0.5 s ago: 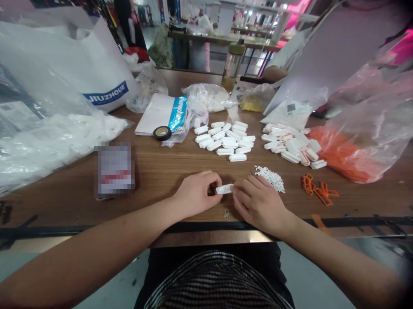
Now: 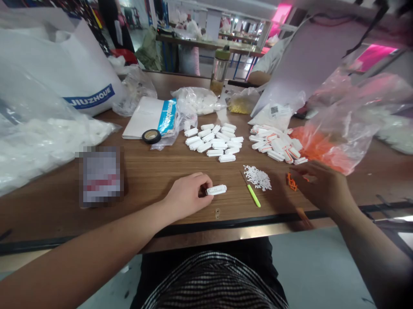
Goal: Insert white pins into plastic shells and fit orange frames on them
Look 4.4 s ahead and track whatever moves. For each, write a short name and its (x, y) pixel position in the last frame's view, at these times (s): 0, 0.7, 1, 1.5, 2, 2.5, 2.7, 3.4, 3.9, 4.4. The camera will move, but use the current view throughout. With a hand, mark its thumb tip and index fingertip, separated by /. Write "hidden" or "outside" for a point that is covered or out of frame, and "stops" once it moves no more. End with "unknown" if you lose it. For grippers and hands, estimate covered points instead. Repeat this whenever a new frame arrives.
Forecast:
green-handled needle tool: (252, 192) (248, 189) (252, 180) (246, 159) (244, 159) (239, 160) (248, 157) (239, 161) (241, 159) (242, 164)
right hand: (293, 173)/(290, 174) (252, 195)/(258, 200) (257, 183)/(258, 183) (237, 160)/(238, 164) (227, 156)/(235, 167) (235, 147)/(235, 162) (237, 148)/(243, 163) (226, 166)/(228, 167) (227, 160)/(226, 166) (237, 151)/(235, 173)

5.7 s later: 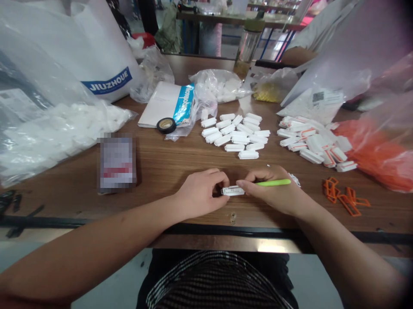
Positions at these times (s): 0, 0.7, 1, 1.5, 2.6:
right hand: (238, 183)/(248, 193) (239, 181)/(252, 194) (237, 183)/(248, 196) (240, 175)/(246, 178) (253, 167)/(250, 186)

